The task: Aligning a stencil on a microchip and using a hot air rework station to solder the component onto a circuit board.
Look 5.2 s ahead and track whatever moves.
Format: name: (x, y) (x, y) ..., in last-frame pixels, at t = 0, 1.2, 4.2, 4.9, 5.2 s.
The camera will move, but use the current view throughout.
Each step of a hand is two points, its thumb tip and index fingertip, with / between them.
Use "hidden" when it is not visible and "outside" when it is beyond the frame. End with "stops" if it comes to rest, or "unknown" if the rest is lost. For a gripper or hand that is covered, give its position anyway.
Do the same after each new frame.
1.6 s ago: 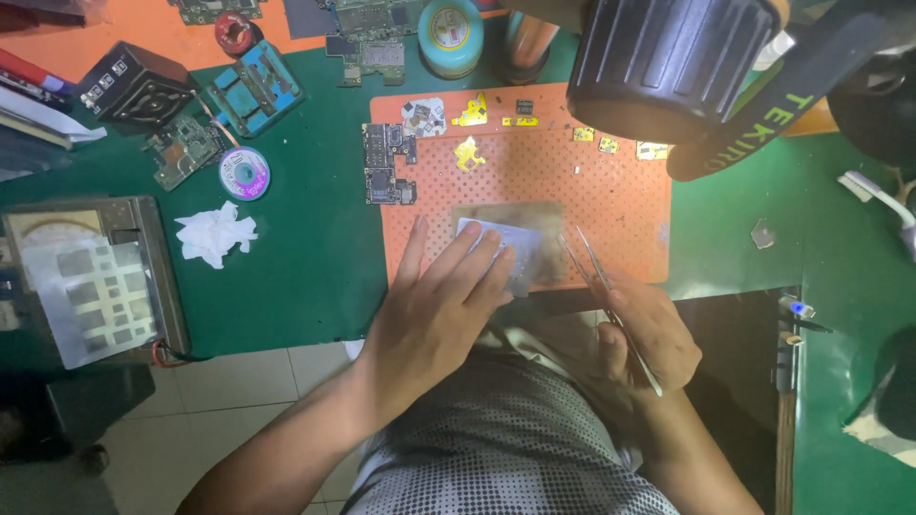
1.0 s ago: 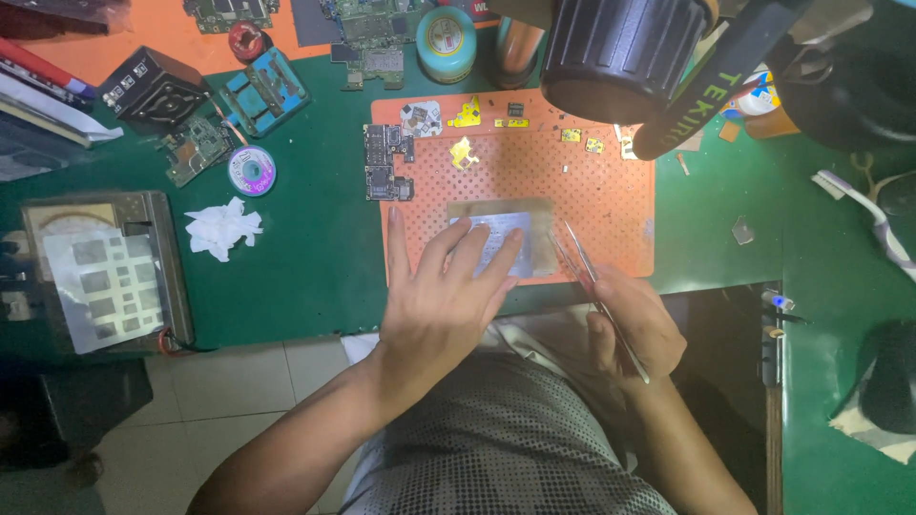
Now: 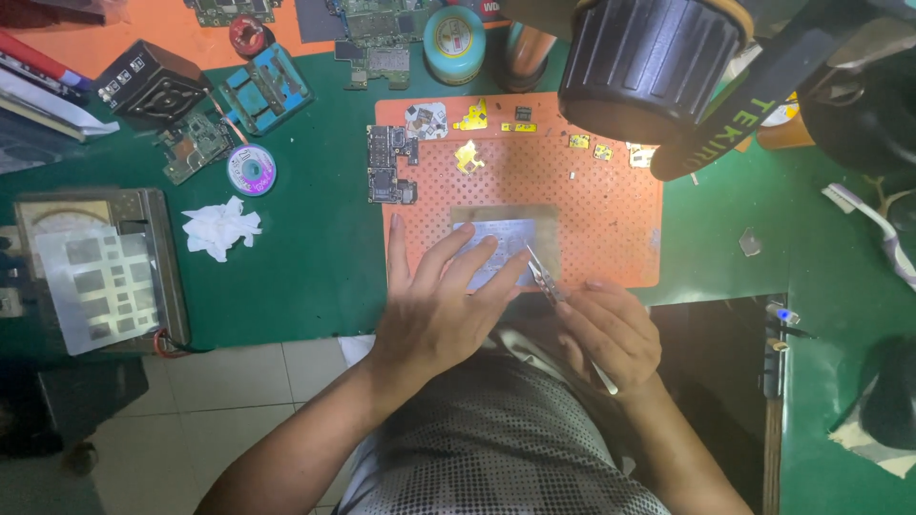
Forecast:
metal tweezers: (570, 320) (665, 348) (627, 284) (621, 248) (619, 248)
teal hot air gun with black hose: hidden hidden outside (307, 177) (303, 178)
left hand: (517, 284)/(526, 256) (514, 306)/(506, 266) unknown
right hand: (556, 339)/(554, 313) (685, 358)/(648, 312) (608, 288)/(612, 275) (603, 244)/(598, 241) (602, 244)/(597, 240)

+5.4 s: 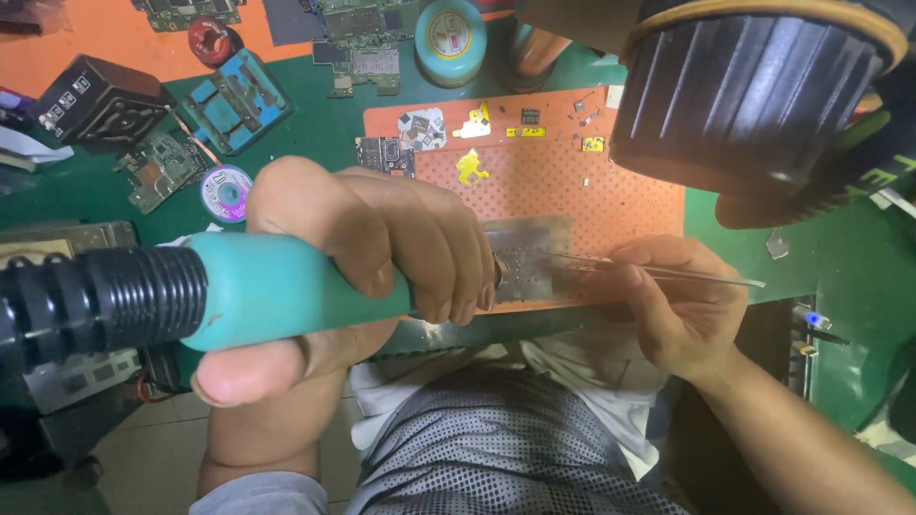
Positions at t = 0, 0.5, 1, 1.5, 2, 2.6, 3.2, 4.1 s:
teal hot air gun with black hose: (301, 289) (348, 291) (353, 303) (382, 307) (379, 290) (383, 286) (385, 291) (397, 301)
left hand: (223, 390)/(372, 277) (288, 392)/(423, 294) (296, 388)/(410, 289) (391, 348)/(439, 303) (360, 358)/(436, 293) (350, 359)/(435, 285) (409, 319)/(442, 292) (416, 339)/(451, 300)

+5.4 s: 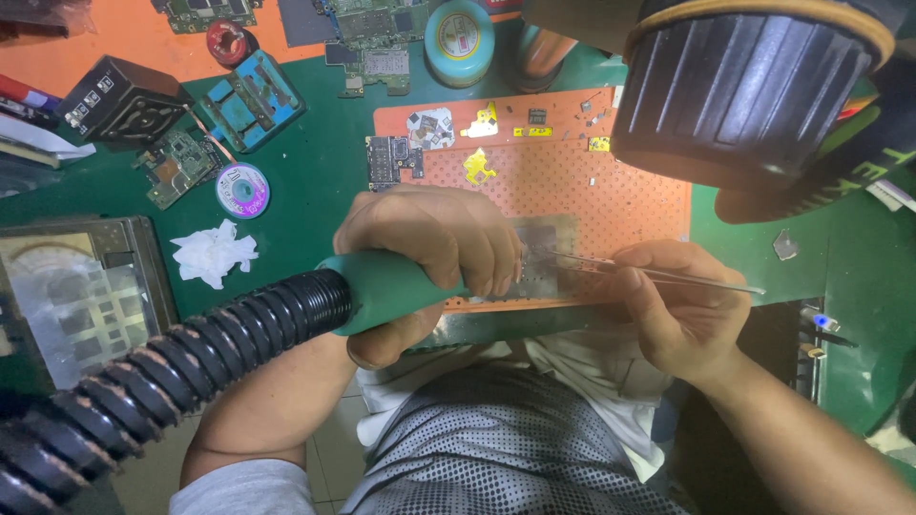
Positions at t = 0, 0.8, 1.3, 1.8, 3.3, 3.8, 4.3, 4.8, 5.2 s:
left hand: (387, 339)/(445, 283) (382, 345)/(444, 281) (420, 312)/(446, 282) (418, 316)/(447, 282) (362, 343)/(442, 267) (365, 338)/(440, 268) (366, 345)/(441, 268) stops

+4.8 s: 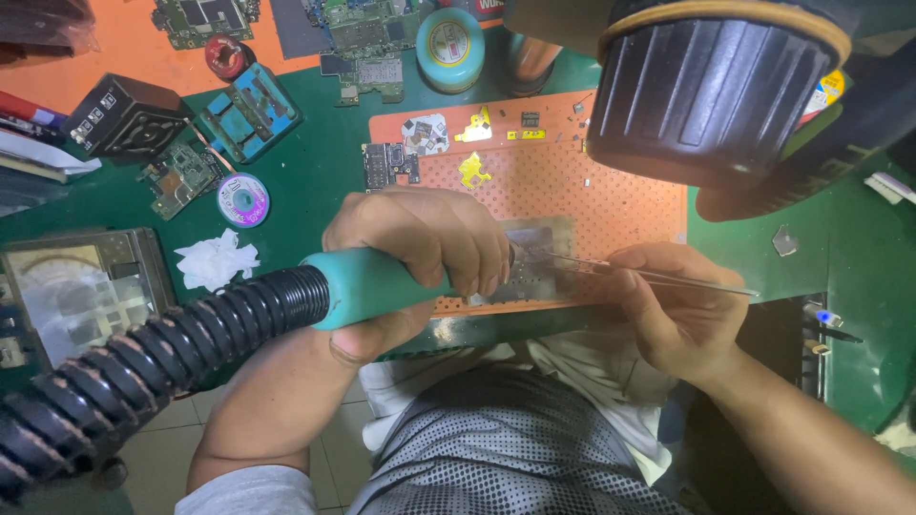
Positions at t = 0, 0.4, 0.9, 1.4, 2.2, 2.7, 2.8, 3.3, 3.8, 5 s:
left hand: (352, 348)/(428, 274) (352, 353)/(429, 275) (352, 359)/(432, 285) (354, 358)/(436, 287) (360, 350)/(436, 291) (357, 354)/(429, 296) (356, 356)/(429, 297) (359, 361)/(430, 289) stops

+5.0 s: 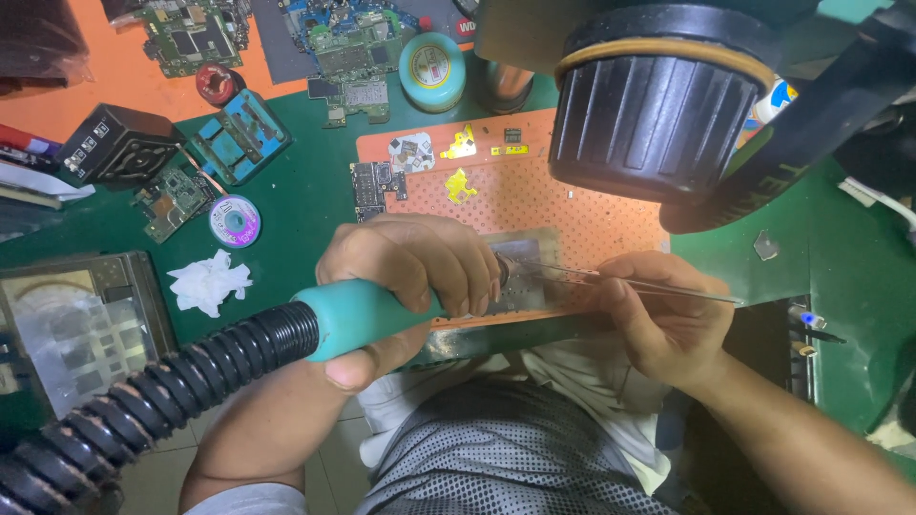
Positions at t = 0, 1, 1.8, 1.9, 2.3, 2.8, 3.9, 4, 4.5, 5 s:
teal hot air gun with black hose: (368, 312) (373, 313) (374, 313) (375, 313) (384, 319) (386, 325) (361, 323) (359, 321) (262, 278) (248, 266)
left hand: (342, 382)/(416, 302) (349, 379)/(419, 297) (353, 380)/(417, 295) (353, 380)/(420, 295) (362, 388)/(427, 304) (360, 392)/(429, 314) (337, 396)/(408, 303) (331, 392)/(406, 299) (161, 325)/(332, 333) (138, 301)/(314, 317)

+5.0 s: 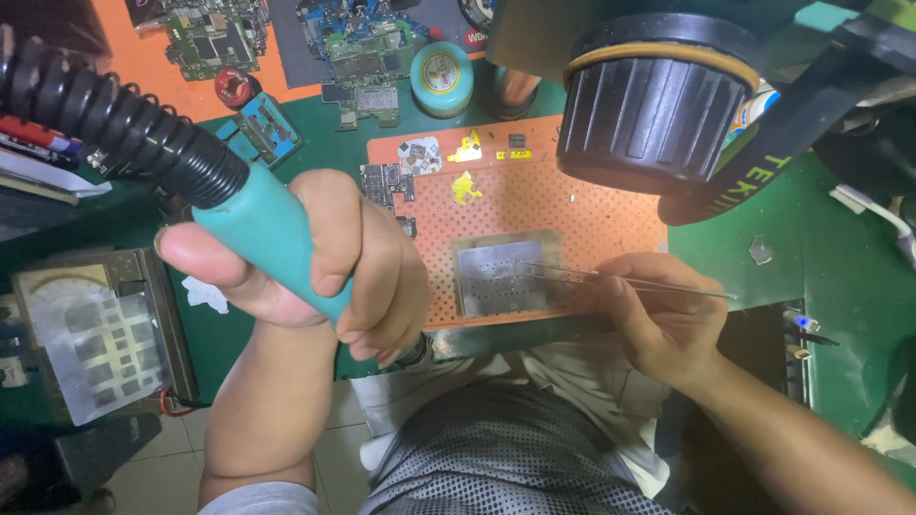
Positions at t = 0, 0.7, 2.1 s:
left hand: (186, 270)/(337, 297) (177, 245)/(328, 290) (177, 262)/(329, 294)

